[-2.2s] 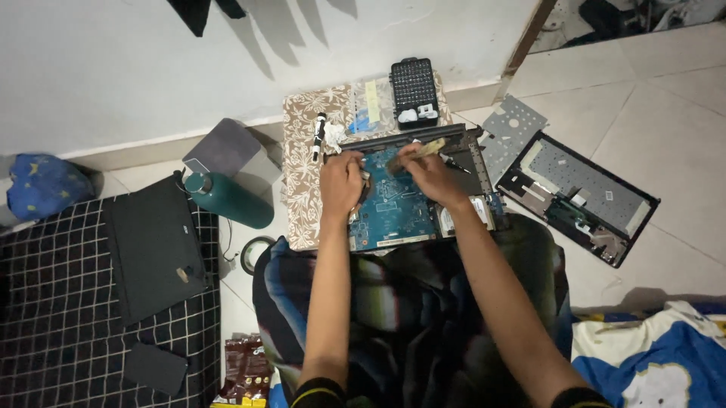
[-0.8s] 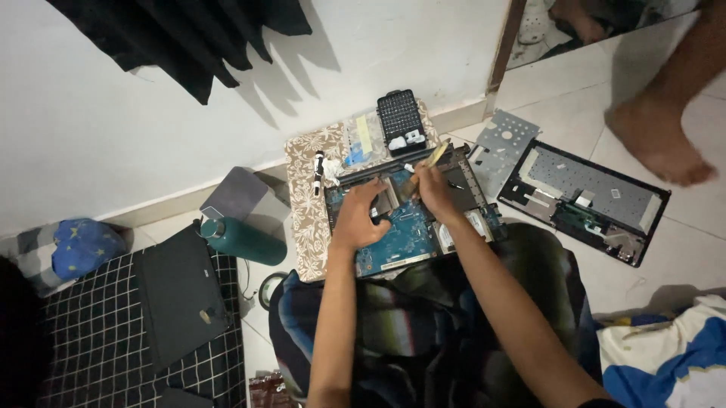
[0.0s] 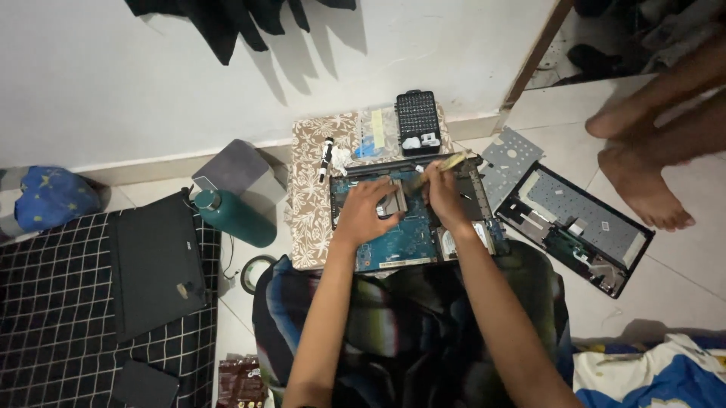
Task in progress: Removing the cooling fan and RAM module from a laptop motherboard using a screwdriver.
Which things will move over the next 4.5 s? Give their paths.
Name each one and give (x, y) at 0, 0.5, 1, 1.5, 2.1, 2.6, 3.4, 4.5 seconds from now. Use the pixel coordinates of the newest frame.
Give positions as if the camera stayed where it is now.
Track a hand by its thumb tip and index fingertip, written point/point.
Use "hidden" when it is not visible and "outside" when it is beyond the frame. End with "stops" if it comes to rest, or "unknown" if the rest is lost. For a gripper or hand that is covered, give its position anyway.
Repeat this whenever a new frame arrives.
left hand: (404, 214)/(398, 188) (400, 213)/(396, 186) (399, 211)/(393, 186) (399, 213)/(394, 187) (399, 212)/(394, 187) (401, 212)/(395, 187) (400, 216)/(387, 185) (373, 171)/(389, 178)

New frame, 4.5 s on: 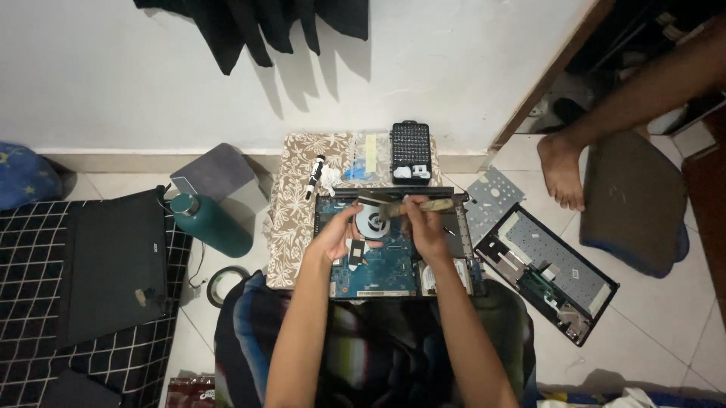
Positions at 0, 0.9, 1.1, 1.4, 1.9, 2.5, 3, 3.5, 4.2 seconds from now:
wooden-handled paintbrush: (417, 206) (415, 212) (413, 214) (412, 215) (407, 212) (432, 209) (427, 214) (433, 212) (409, 224)
left hand: (365, 201)/(379, 209) (366, 209)/(362, 228) (368, 211)/(366, 226) (373, 210)/(372, 223) (380, 219)/(382, 215) (376, 220)/(382, 211) (376, 218)/(382, 211) (375, 220)/(381, 218) (369, 209)/(370, 208)
right hand: (409, 201)/(402, 205) (406, 205)/(400, 223) (403, 207)/(396, 220) (403, 211)/(399, 218) (401, 210)/(398, 207) (417, 204)/(419, 212) (414, 205)/(410, 213) (420, 203)/(417, 213) (400, 215)/(396, 226)

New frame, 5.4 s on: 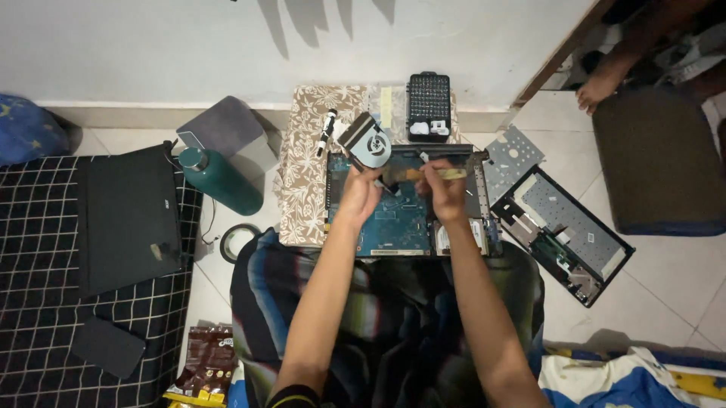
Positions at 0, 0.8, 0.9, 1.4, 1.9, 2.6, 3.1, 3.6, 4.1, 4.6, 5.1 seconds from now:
wooden-handled paintbrush: (424, 175) (416, 178) (418, 172) (419, 169) (418, 176) (417, 175) (425, 173) (426, 168) (433, 159) (426, 171) (426, 174)
laptop cooling fan with heatsink: (370, 145) (361, 155) (361, 155) (362, 158) (362, 160) (362, 160) (361, 160) (359, 160) (361, 159) (365, 159) (382, 162)
left hand: (385, 173)/(373, 143) (320, 160)/(358, 138) (316, 163)/(354, 137) (332, 159)/(360, 138) (335, 159)/(357, 138) (336, 158)/(360, 138) (332, 158)/(360, 138) (332, 160)/(359, 139) (331, 157)/(362, 139) (333, 152)/(367, 139) (388, 174)/(381, 173)
right hand: (429, 166)/(423, 167) (419, 171)/(411, 174) (419, 169)/(411, 168) (420, 166)/(412, 164) (419, 169)/(410, 173) (421, 168)/(412, 172) (425, 162)/(416, 169) (430, 158)/(420, 165) (441, 159)/(436, 156) (427, 163)/(418, 169) (439, 162)/(426, 167)

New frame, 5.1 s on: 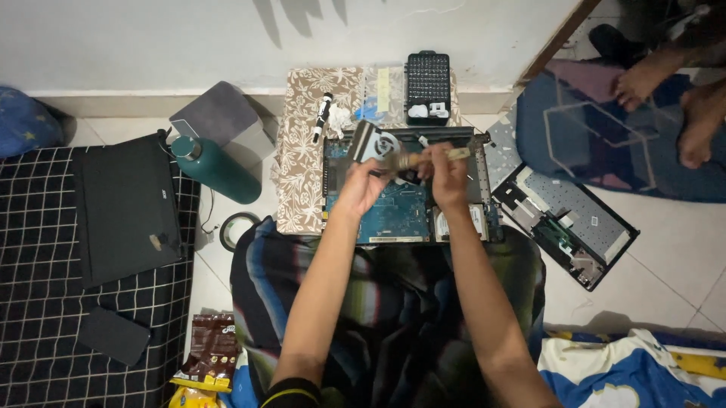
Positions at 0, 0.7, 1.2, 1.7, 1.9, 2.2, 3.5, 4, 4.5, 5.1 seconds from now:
wooden-handled paintbrush: (427, 159) (428, 161) (420, 158) (429, 145) (427, 156) (427, 155) (431, 149) (431, 150) (434, 144) (431, 157)
laptop cooling fan with heatsink: (380, 147) (388, 151) (360, 136) (353, 132) (357, 133) (357, 133) (383, 142) stops
left hand: (386, 160)/(379, 159) (385, 172)/(382, 164) (379, 160)/(367, 160) (363, 146)/(374, 138) (366, 148)/(376, 138) (366, 147)/(377, 136) (388, 159)/(391, 148) (374, 148)/(390, 145) stops
right hand: (439, 146)/(426, 152) (436, 146)/(424, 156) (424, 152)/(417, 153) (439, 142)/(426, 142) (439, 145)/(425, 145) (438, 146)/(422, 151) (447, 144)/(430, 146) stops

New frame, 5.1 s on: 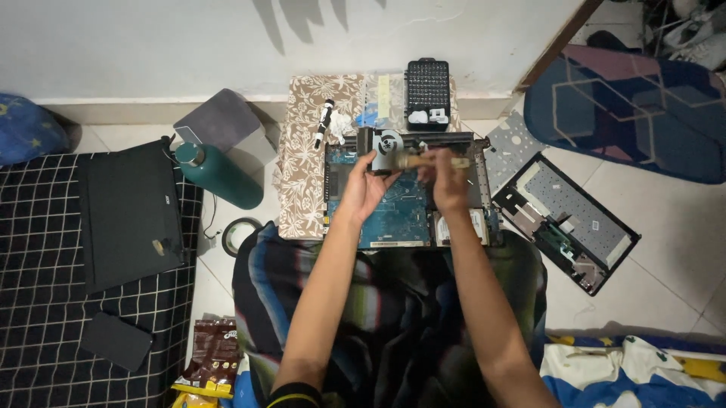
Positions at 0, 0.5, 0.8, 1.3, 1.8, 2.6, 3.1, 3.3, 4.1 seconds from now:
wooden-handled paintbrush: (430, 162) (430, 149) (418, 163) (414, 169) (434, 164) (429, 155) (424, 165) (423, 158) (433, 146)
laptop cooling fan with heatsink: (383, 150) (372, 159) (374, 153) (381, 159) (376, 158) (385, 163) stops
left hand: (371, 148)/(388, 148) (365, 152)/(371, 144) (379, 155)/(372, 142) (364, 151)/(366, 132) (367, 148)/(381, 147) (375, 147)/(390, 152) stops
right hand: (447, 150)/(424, 153) (424, 157)/(425, 146) (403, 177)/(413, 155) (417, 191)/(410, 165) (433, 158)/(429, 161) (427, 150)/(421, 154) (428, 156)/(420, 163) (426, 152)/(417, 159) (433, 148)/(424, 145)

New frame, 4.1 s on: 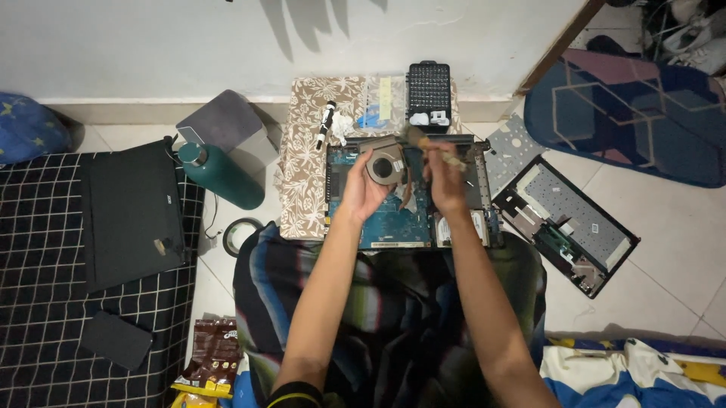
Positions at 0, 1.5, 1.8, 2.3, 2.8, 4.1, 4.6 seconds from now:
wooden-handled paintbrush: (433, 148) (431, 152) (429, 168) (433, 160) (441, 145) (420, 183) (420, 183)
laptop cooling fan with heatsink: (387, 164) (386, 165) (386, 164) (383, 166) (376, 163) (374, 153) (381, 152)
screwdriver with yellow band: (427, 150) (427, 150) (427, 150) (427, 150) hidden (443, 145) (463, 161)
left hand: (373, 146)/(389, 150) (373, 150)/(389, 153) (373, 148)/(388, 152) (379, 152)/(391, 152) (380, 155)/(380, 153) (379, 162)/(373, 152) (382, 161)/(381, 151)
right hand: (433, 150)/(425, 147) (437, 150)/(427, 150) (436, 152)/(422, 166) (444, 150)/(429, 157) (447, 149)/(442, 141) (442, 146)/(444, 145) (446, 152)/(446, 158)

